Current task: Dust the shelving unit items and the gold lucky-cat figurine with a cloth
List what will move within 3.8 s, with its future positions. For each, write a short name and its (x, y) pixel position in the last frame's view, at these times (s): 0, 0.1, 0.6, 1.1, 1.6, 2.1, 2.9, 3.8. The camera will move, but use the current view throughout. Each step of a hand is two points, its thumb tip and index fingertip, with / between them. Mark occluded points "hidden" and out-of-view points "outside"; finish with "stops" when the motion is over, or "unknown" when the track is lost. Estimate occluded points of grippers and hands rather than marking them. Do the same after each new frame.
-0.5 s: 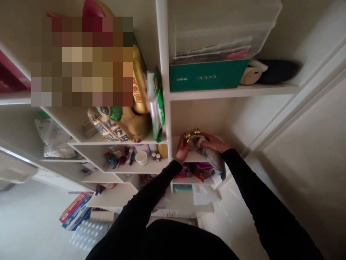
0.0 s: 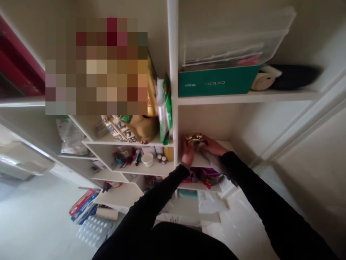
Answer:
grey cloth with blue trim: (210, 155) (206, 154) (203, 153) (203, 154) (207, 154) (188, 161) (169, 194) (160, 179)
left hand: (193, 141)/(185, 135) (193, 141)/(183, 135) (193, 146)/(184, 137) (193, 147)/(186, 137) (194, 146)/(190, 137) (194, 188)/(191, 173) (162, 184)/(163, 181) (150, 199)/(151, 203)
right hand: (198, 148)/(195, 139) (196, 146)/(194, 138) (192, 143)/(190, 136) (191, 143)/(190, 136) (205, 160)/(207, 150) (188, 171)/(185, 162) (167, 203)/(169, 183) (162, 181)/(156, 177)

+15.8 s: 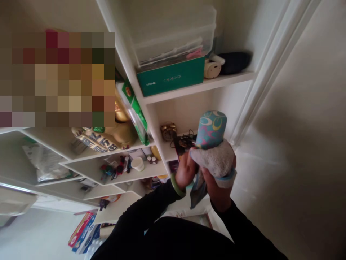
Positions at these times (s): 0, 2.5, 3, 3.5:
grey cloth with blue trim: (214, 163) hidden hidden (220, 181)
left hand: (193, 150)/(202, 156) (256, 32)/(246, 21) (190, 150)/(194, 143) (187, 159)/(188, 153)

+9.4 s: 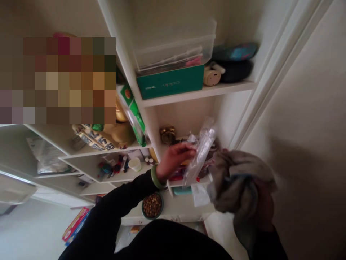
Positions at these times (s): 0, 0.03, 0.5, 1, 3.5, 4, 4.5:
grey cloth with blue trim: hidden hidden (229, 164) (208, 165) (199, 203) (208, 201) (218, 198)
long clear plastic packet: (200, 152) (202, 151) (206, 153) (195, 151) (192, 149) (196, 156) (199, 139)
left hand: (198, 154)/(195, 154) (201, 154)/(198, 154) (206, 168)/(204, 165) (198, 165)/(198, 168) (199, 144)/(198, 143) (210, 137)/(202, 144) (214, 99)/(201, 113)

